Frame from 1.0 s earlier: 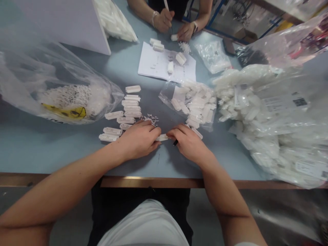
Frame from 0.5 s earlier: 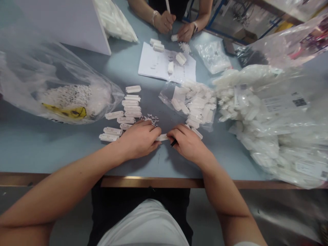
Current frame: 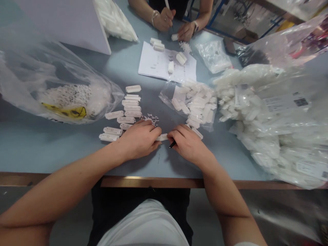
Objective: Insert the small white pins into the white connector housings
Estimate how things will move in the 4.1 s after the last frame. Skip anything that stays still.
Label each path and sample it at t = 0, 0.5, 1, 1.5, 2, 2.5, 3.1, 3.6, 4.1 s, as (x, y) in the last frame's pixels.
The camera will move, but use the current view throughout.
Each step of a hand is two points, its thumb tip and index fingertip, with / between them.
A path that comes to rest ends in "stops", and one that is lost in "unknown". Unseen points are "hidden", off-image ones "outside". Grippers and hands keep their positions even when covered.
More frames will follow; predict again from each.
black pen-like tool: (172, 144) (173, 144) (172, 144) (176, 149) (174, 135) (166, 132) (180, 134) (179, 139) (178, 138)
right hand: (173, 139)/(171, 142) (174, 139)/(171, 142) (173, 139)/(170, 141) (174, 141)/(166, 137) (175, 130)/(164, 125) (167, 126)/(161, 126) (178, 131)/(169, 127) (172, 137)/(167, 140) (172, 139)/(168, 141)

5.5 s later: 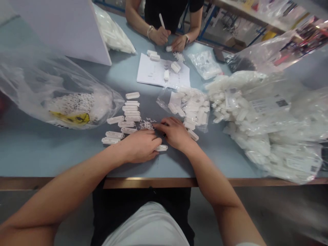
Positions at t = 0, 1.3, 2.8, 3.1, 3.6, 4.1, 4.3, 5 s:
white connector housing: (161, 148) (161, 142) (160, 140) stops
black pen-like tool: (161, 133) (175, 130) (174, 141) (175, 142) (172, 150) (172, 150) (175, 147) (167, 132)
left hand: (156, 151)/(153, 147) (156, 146)/(153, 142) (157, 144)/(155, 139) stops
right hand: (165, 130)/(155, 127) (173, 131)/(169, 129) (168, 139)/(162, 140) (167, 138)/(162, 138) (169, 142)/(163, 141) (168, 143)/(163, 143) (169, 141)/(162, 138) (168, 129)/(165, 129)

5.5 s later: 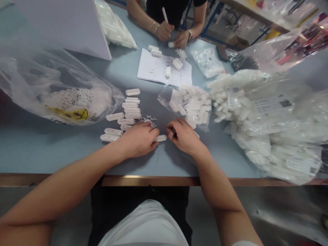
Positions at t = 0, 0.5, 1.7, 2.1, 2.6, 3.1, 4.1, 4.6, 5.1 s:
white connector housing: (160, 138) (161, 138) (159, 138) (159, 138) (159, 138) (159, 138) (161, 137) (163, 148) (162, 145)
black pen-like tool: (174, 133) (174, 140) (169, 147) (170, 151) (175, 148) (177, 148) (178, 141) (161, 134) (169, 130)
left hand: (156, 142)/(153, 137) (156, 142)/(153, 138) (157, 142)/(153, 138) (156, 140)/(153, 138) (157, 141)/(153, 138) (157, 141)/(154, 137) (157, 142)/(154, 137) (157, 151)/(154, 147) (156, 148)/(154, 144)
right hand: (171, 130)/(168, 131) (169, 135)/(168, 137) (168, 139)/(163, 138) (168, 142)/(162, 140) (171, 141)/(163, 137) (172, 142)/(165, 139) (173, 133)/(166, 130) (162, 128)/(158, 130) (169, 129)/(166, 128)

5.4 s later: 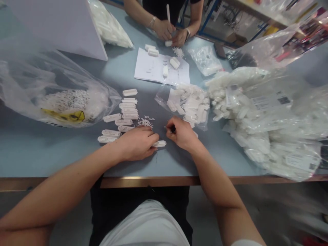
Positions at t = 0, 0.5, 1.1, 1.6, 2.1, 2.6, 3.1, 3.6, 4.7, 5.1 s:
white connector housing: (160, 143) (159, 141) (159, 138) (159, 138) (158, 138) (158, 138) (161, 156) (161, 157) (159, 141) (158, 141)
black pen-like tool: (172, 129) (177, 134) (176, 138) (172, 143) (169, 145) (172, 148) (159, 135) (159, 136) (177, 139) (174, 144)
left hand: (155, 147)/(152, 143) (155, 145)/(153, 140) (156, 142)/(152, 138) (156, 142)/(152, 138) (157, 142)/(152, 138) (156, 141)/(152, 137) (155, 160)/(153, 155) (155, 161)/(152, 156) (155, 145)/(152, 141) (155, 144)/(151, 141)
right hand: (170, 131)/(168, 129) (172, 133)/(167, 132) (172, 136)/(168, 138) (171, 138)/(166, 139) (169, 138)/(165, 139) (170, 140)/(165, 140) (160, 131)/(154, 132) (159, 131)/(155, 134) (171, 137)/(166, 138) (167, 139)/(164, 142)

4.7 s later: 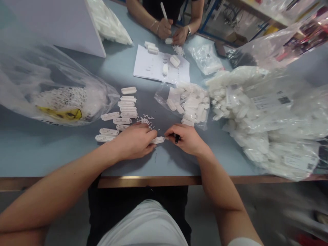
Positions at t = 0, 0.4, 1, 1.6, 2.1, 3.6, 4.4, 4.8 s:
black pen-like tool: (177, 138) (174, 144) (172, 146) (169, 149) (172, 152) (174, 147) (173, 144) (173, 144)
left hand: (154, 144)/(151, 140) (154, 144)/(150, 140) (154, 144)/(151, 140) (155, 144)/(151, 140) (154, 144)/(151, 140) (157, 139)/(153, 134) (154, 131)/(155, 131) (157, 134)/(158, 135)
right hand: (170, 137)/(165, 137) (166, 138)/(163, 142) (169, 139)/(164, 143) (167, 140)/(162, 142) (168, 143)/(164, 143) (167, 142)/(166, 141) (170, 140)/(169, 139) (169, 140)/(169, 139)

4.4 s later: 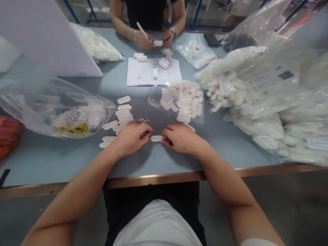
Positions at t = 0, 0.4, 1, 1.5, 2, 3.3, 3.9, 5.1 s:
left hand: (148, 133)/(151, 133) (151, 135)/(154, 136) (150, 137)/(154, 137) (151, 138)/(154, 137) (149, 139)/(152, 139) (151, 134)/(151, 134) (153, 138)/(152, 139) (149, 140)/(153, 139)

